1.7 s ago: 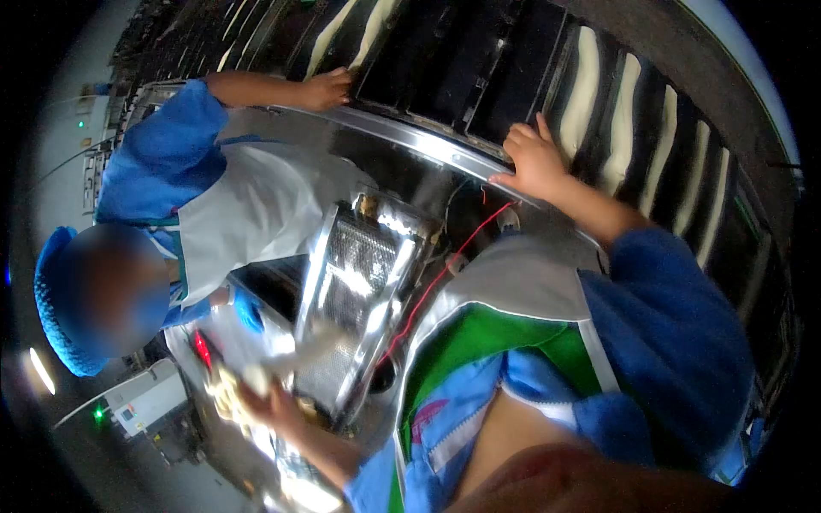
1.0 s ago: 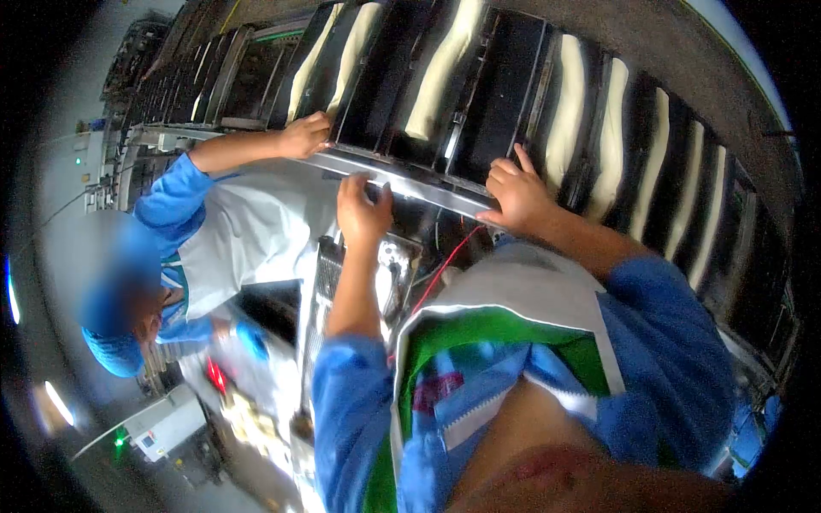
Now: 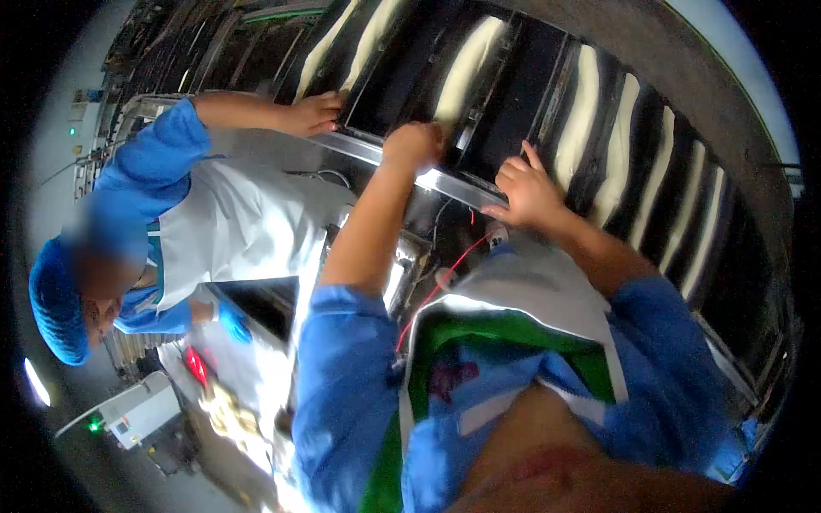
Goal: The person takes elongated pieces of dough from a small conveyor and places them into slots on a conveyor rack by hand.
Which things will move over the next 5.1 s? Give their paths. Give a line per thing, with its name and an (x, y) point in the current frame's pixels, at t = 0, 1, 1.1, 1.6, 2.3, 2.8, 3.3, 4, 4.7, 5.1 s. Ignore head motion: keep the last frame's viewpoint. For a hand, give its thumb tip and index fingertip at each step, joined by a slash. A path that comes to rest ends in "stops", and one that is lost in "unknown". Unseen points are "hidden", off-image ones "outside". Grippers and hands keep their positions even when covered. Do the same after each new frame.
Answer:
long pale dough piece: (467, 67) (333, 64) stops
long pale dough piece: hidden (293, 428) (293, 428) (291, 429) (287, 433) (210, 162) (439, 60) (414, 80) (434, 83) (434, 83)
left hand: (434, 145)/(435, 138) (325, 396)/(308, 397) (329, 402)/(312, 405) (304, 411)/(291, 406) (260, 420)/(249, 422) (132, 264)/(103, 267) (403, 112)/(400, 110) (400, 154)/(399, 142) (389, 174)/(387, 142) (322, 363)/(301, 354)
right hand: (488, 210)/(505, 184) (436, 178)/(446, 152) (442, 177)/(452, 151) (453, 187)/(459, 155) (421, 180)/(413, 142) (409, 176)/(407, 141) (419, 167)/(420, 147) (403, 73)/(405, 70) (387, 133)/(395, 125) (406, 164)/(420, 144)

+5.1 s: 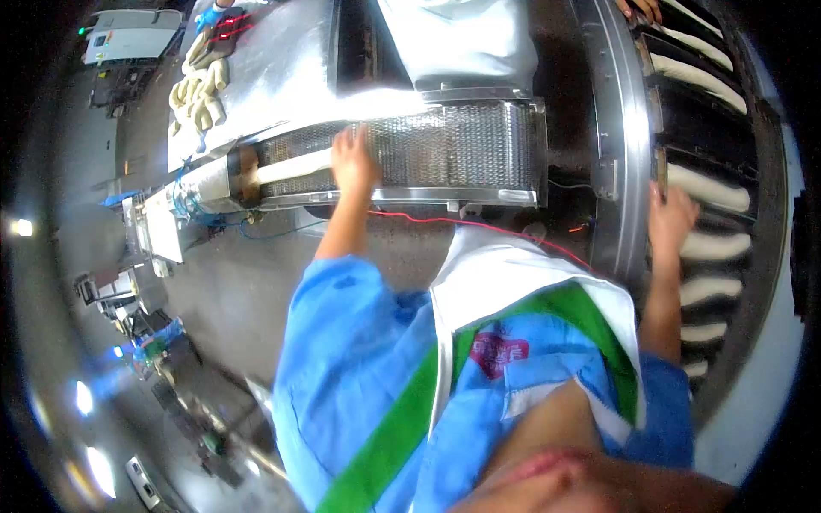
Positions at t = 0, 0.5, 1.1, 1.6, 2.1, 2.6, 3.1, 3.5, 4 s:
long pale dough piece: (295, 167) (288, 157) hidden (772, 219) (778, 196) (778, 196) hidden hidden hidden
long pale dough piece: hidden hidden hidden hidden hidden (321, 180) (321, 180) (344, 167) (408, 154)
left hand: (365, 156)/(361, 126) (358, 127)/(347, 119) unknown
right hand: (652, 185)/(667, 192) (650, 198)/(663, 209) (651, 223)/(666, 222) (649, 217)/(665, 214) (658, 221)/(677, 207) (653, 354)/(671, 358) (647, 346)/(662, 349) (657, 316)/(674, 315) (644, 367)/(654, 378)

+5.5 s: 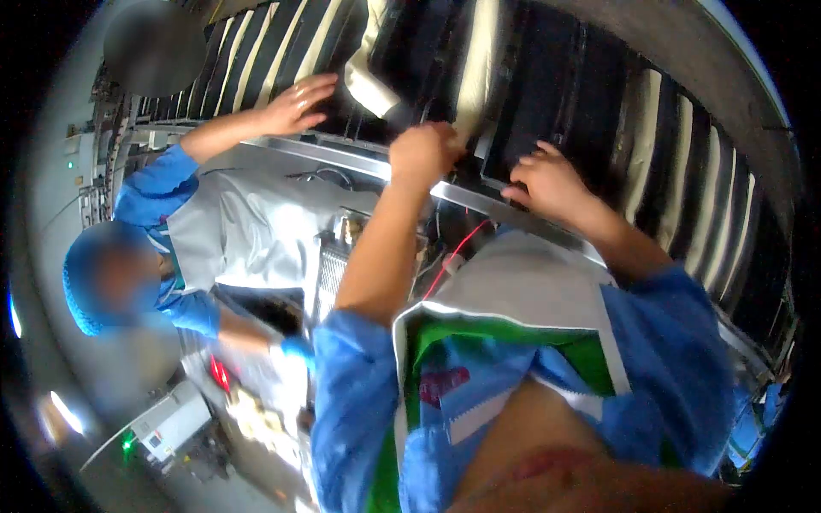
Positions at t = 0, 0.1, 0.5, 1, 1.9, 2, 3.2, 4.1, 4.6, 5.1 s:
long pale dough piece: (477, 67) (414, 80) stops
long pale dough piece: hidden hidden hidden (314, 421) (323, 416) (323, 413) (487, 87) (333, 178) stops
left hand: (455, 153)/(449, 140) (417, 130)/(413, 114) (300, 187)/(267, 185) (345, 374)/(332, 371) (335, 376)/(319, 373) (333, 374)/(318, 370) (449, 163)/(451, 158) (356, 375)/(348, 372) (370, 405)/(364, 405) (344, 414)/(334, 415)
right hand: (510, 194)/(521, 182) (503, 207)/(513, 186) (467, 210)/(476, 187) (442, 202)/(454, 172) (449, 211)/(457, 185) (440, 212)/(449, 182) (463, 211)/(461, 187) (439, 185)/(444, 150) (406, 180)/(399, 146) (494, 179)/(498, 150)

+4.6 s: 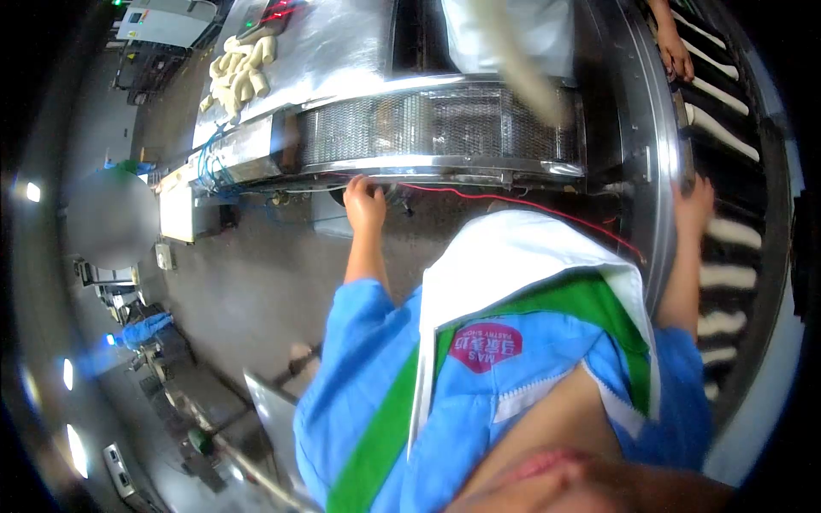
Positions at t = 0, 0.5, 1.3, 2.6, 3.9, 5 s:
long pale dough piece: hidden hidden hidden (774, 318) (741, 227) (732, 218)
left hand: (378, 190)/(373, 181) (334, 161)/(323, 149) (325, 136)/(315, 124) (770, 297)/(785, 289) (709, 195)/(715, 189) (705, 194)/(702, 183)
right hand: (676, 181)/(698, 174) (697, 261)/(713, 260) (678, 359)/(692, 366) (676, 377)/(690, 379) (678, 301)/(679, 310) (663, 298)/(663, 303)

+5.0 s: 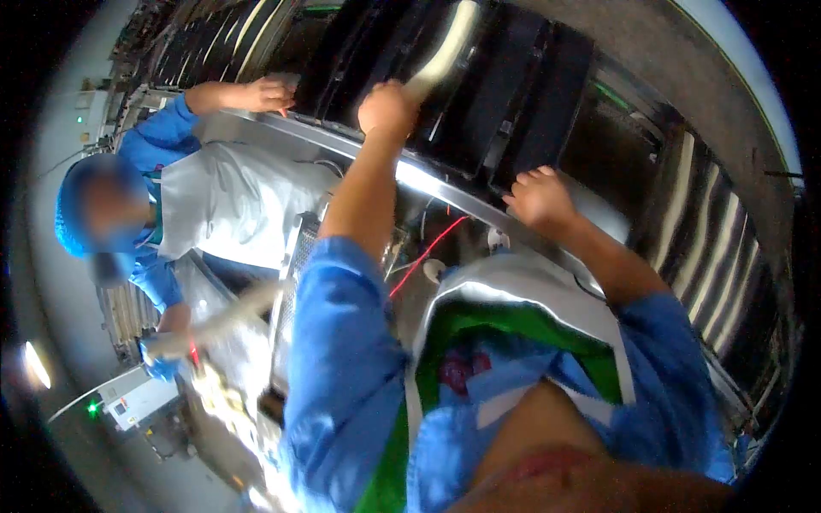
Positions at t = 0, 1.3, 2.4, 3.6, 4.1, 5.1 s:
long pale dough piece: (444, 54) (373, 45) stops
long pale dough piece: hidden (271, 393) (217, 315) (422, 51) stops
left hand: (406, 98)/(396, 96) (293, 389)/(279, 390) (139, 400)/(129, 392) (352, 161)/(344, 149) (304, 382)/(297, 382) (295, 398)/(285, 403)
right hand: (510, 201)/(521, 197) (487, 188)/(508, 156) (419, 184)/(440, 152) (451, 173)/(469, 148) (454, 176)/(474, 150) (475, 167)/(497, 137)

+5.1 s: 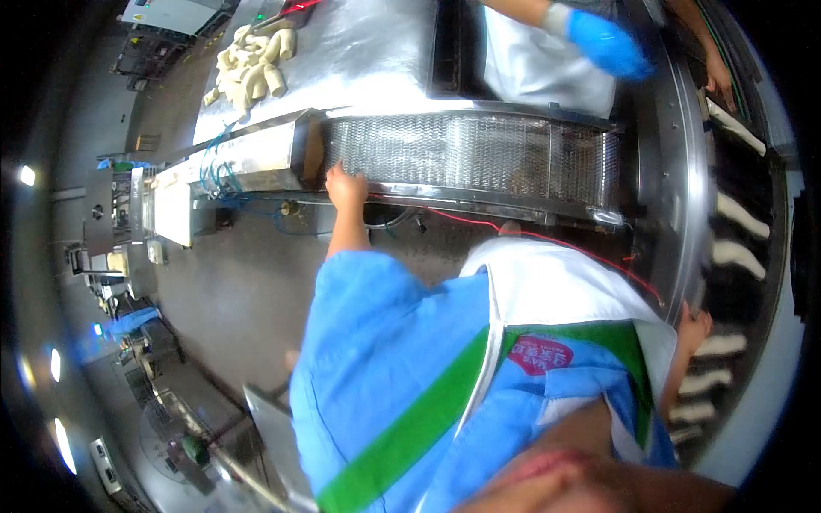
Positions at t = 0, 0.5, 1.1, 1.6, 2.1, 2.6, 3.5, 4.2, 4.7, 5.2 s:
long pale dough piece: hidden hidden (338, 144) (335, 149) (366, 124) (782, 225) (746, 299) (735, 273) stops
left hand: (359, 175)/(340, 163) (357, 172)/(338, 159) (354, 174)/(330, 161) (376, 155)/(371, 136) (387, 129)/(386, 119) unknown
right hand: (686, 303)/(701, 313) (682, 310)/(699, 319) (690, 286)/(703, 298) (688, 279)/(704, 285) (686, 301)/(701, 301) (684, 302)/(697, 300) (700, 313)/(698, 310) (696, 293)/(711, 288) (696, 280)/(712, 281) (705, 299)/(721, 298)

